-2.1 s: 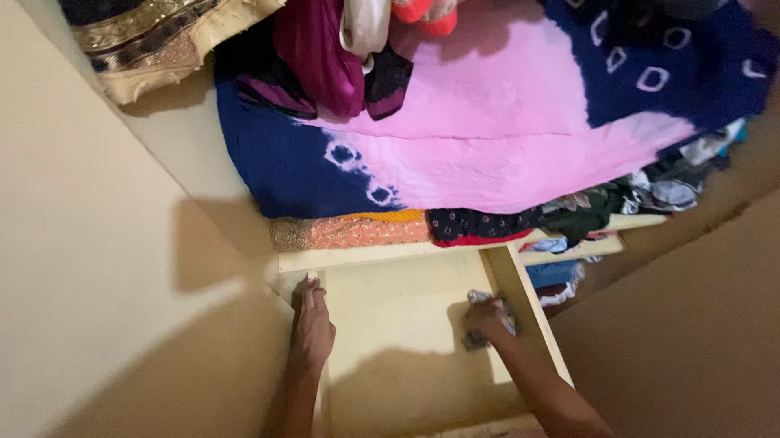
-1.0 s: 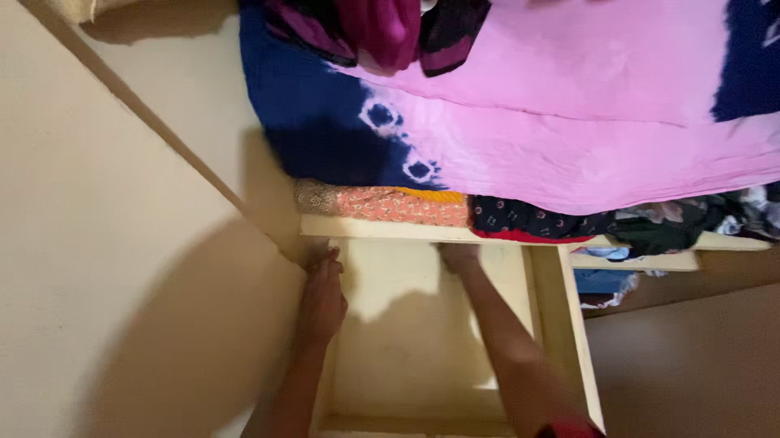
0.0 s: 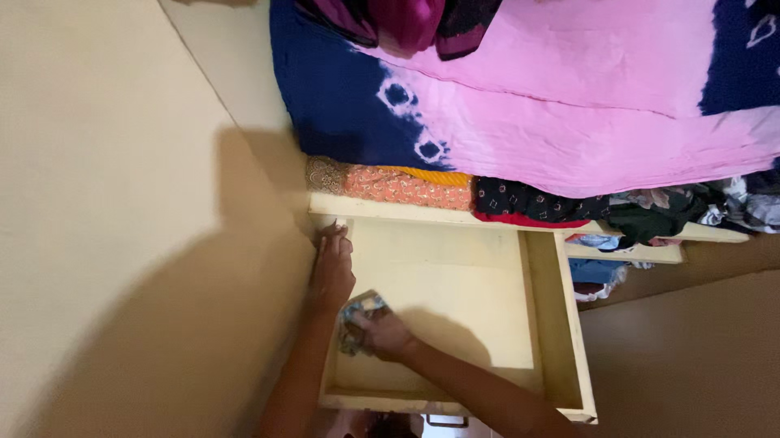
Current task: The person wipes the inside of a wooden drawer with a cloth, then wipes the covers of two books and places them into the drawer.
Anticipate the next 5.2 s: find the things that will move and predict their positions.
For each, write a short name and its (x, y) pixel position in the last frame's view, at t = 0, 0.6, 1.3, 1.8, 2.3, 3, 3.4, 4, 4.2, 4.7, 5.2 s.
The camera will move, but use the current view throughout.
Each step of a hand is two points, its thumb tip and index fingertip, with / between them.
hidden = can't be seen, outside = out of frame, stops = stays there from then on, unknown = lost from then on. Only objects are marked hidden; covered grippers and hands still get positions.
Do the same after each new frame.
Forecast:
blue patterned cleaning cloth: (362, 322) (400, 274) (390, 374) (447, 346) (461, 329) (489, 344) stops
left hand: (342, 259)/(348, 246) (351, 255)/(358, 233) (359, 270)/(358, 238) (357, 268)/(355, 242) (356, 268)/(358, 248) stops
right hand: (374, 317)/(366, 300) (393, 314)/(376, 298) (382, 360)/(366, 353) (443, 344)/(434, 340) (445, 341)/(444, 325) (428, 291)/(426, 288) (424, 290)/(425, 286) (417, 279)/(423, 286) (444, 270)/(439, 277) (631, 271)/(635, 272) (495, 346)/(467, 321)

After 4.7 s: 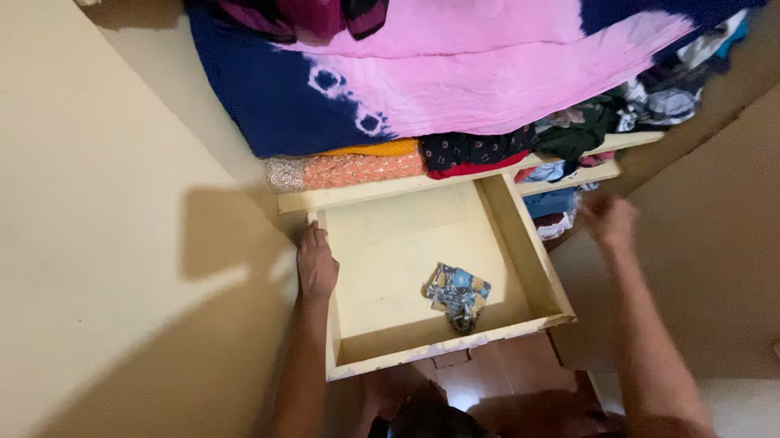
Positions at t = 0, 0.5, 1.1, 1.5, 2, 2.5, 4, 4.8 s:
blue patterned cleaning cloth: (457, 294) (456, 298) (444, 236) (374, 245) (502, 303) (491, 196) (507, 201) (523, 228)
left hand: (328, 257)/(324, 233) (328, 253)/(329, 234) (329, 260)/(328, 237) (321, 255)/(325, 239) (321, 250)/(326, 246) (331, 242)/(326, 226) (417, 231)/(426, 192) (418, 239)/(425, 204)
right hand: (582, 212)/(586, 211) (475, 306)/(445, 288) (449, 269)/(422, 261) (391, 263)/(377, 256) (466, 287)/(463, 271) (487, 219)/(488, 208) (506, 222)/(494, 207) (526, 239)/(510, 224)

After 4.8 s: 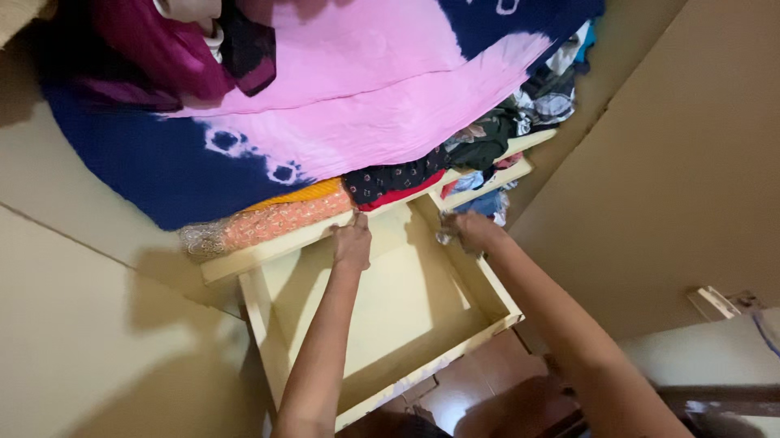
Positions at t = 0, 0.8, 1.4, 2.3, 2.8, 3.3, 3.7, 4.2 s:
blue patterned cleaning cloth: (452, 231) (443, 277) (384, 330) (285, 337) (289, 308) (332, 303) (360, 245) (312, 283)
left hand: (360, 259)/(360, 223) (333, 252)/(330, 205) (283, 253)/(284, 221) (277, 246)/(290, 225) (269, 250)/(289, 229) (270, 269)/(290, 236) (256, 269)/(270, 240) (259, 256)/(264, 242)
right hand: (464, 237)/(446, 226) (465, 291)/(453, 288) (398, 321)/(375, 330) (283, 356)/(276, 357) (298, 303)/(273, 299) (348, 310)/(330, 309) (359, 271)/(348, 255) (326, 289)/(310, 278)

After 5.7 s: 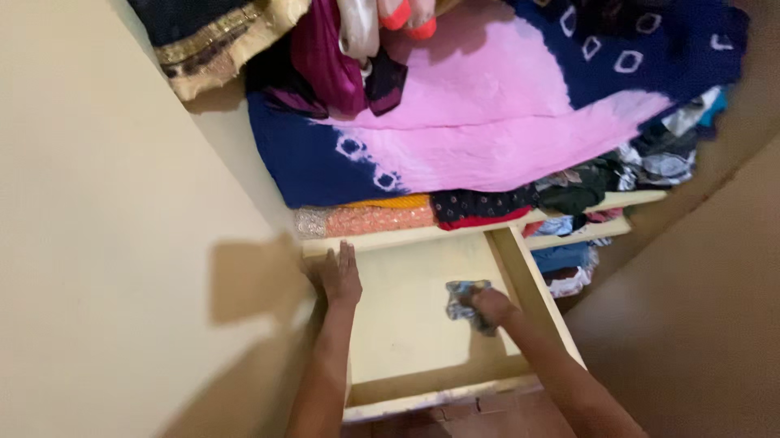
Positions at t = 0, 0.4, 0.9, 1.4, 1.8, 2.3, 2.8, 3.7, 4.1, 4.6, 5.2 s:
blue patterned cleaning cloth: (469, 304) (496, 309) (476, 310) (470, 277) (460, 268) (426, 295) (428, 268) (393, 271) (474, 262) (426, 273) (478, 285)
left hand: (355, 279)/(351, 249) (421, 314)/(410, 277) (409, 333)/(405, 306) (397, 328)/(402, 311) (394, 334)/(399, 309) (397, 338)/(402, 314) (394, 346)/(403, 315) (391, 355)/(399, 321) (392, 357)/(400, 321) (396, 348)/(399, 318) (390, 337)/(399, 310)
right hand: (478, 310)/(472, 300) (499, 339)/(468, 316) (488, 322)/(472, 306) (463, 294)/(451, 277) (459, 289)/(445, 269) (435, 308)/(415, 291) (421, 284)/(413, 269) (395, 271)/(382, 267) (465, 276)/(471, 271) (433, 278)/(429, 275) (481, 303)/(471, 275)

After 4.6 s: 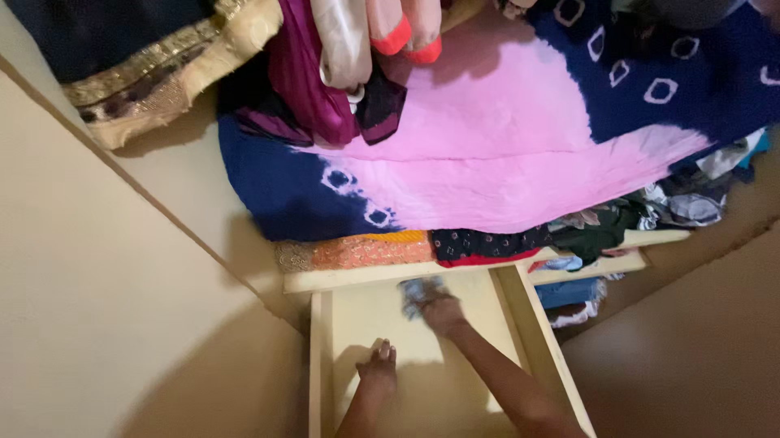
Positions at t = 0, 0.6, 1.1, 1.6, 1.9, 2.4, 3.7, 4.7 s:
blue patterned cleaning cloth: (422, 297) (476, 314) (478, 339) (441, 360) (429, 373) (447, 344) (361, 426) (507, 273)
left hand: (387, 379)/(391, 344) (381, 368)/(391, 337) (380, 360)/(396, 327) (390, 346)/(407, 305) (399, 340)/(421, 301) (374, 321)/(396, 284) (371, 305)/(382, 266) (409, 310)/(417, 263)
right hand: (429, 303)/(425, 299) (479, 333)/(469, 302) (488, 359)/(470, 326) (465, 371)/(441, 352) (464, 393)/(432, 370) (455, 381)/(436, 357) (373, 404)/(371, 404) (526, 308)/(509, 284)

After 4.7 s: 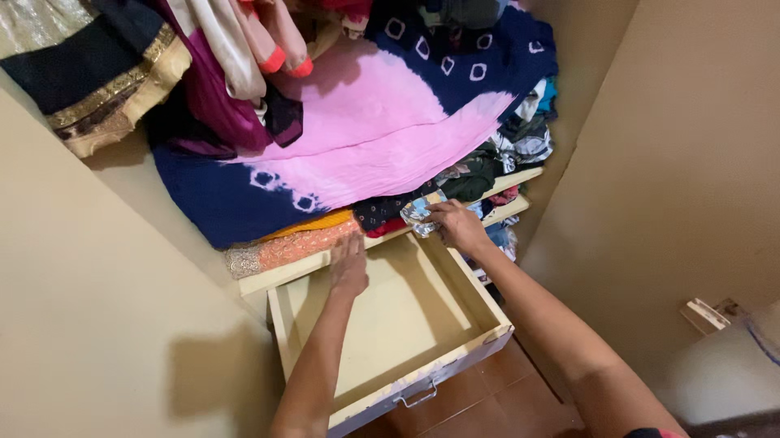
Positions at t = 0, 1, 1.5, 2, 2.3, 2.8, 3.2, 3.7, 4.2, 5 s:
blue patterned cleaning cloth: (423, 213) (439, 246) (442, 249) (446, 254) (477, 290) (447, 331) (369, 373) (423, 297) (390, 322) (377, 274)
left hand: (361, 277)/(357, 234) (345, 289)/(341, 259) (351, 286)/(352, 273) (354, 296)/(349, 256) (357, 298)/(346, 256) (335, 321)/(338, 289) (332, 315)/(337, 295) (338, 327)/(353, 297) (340, 287)/(334, 251) (327, 268)/(328, 267)
right hand: (445, 236)/(427, 221) (445, 245)/(445, 245) (452, 256)/(453, 257) (462, 262)/(446, 254) (487, 282)/(475, 279) (407, 319)/(401, 314) (371, 366)/(355, 361) (429, 309)/(411, 297) (415, 326)/(390, 319) (390, 289)/(379, 274)

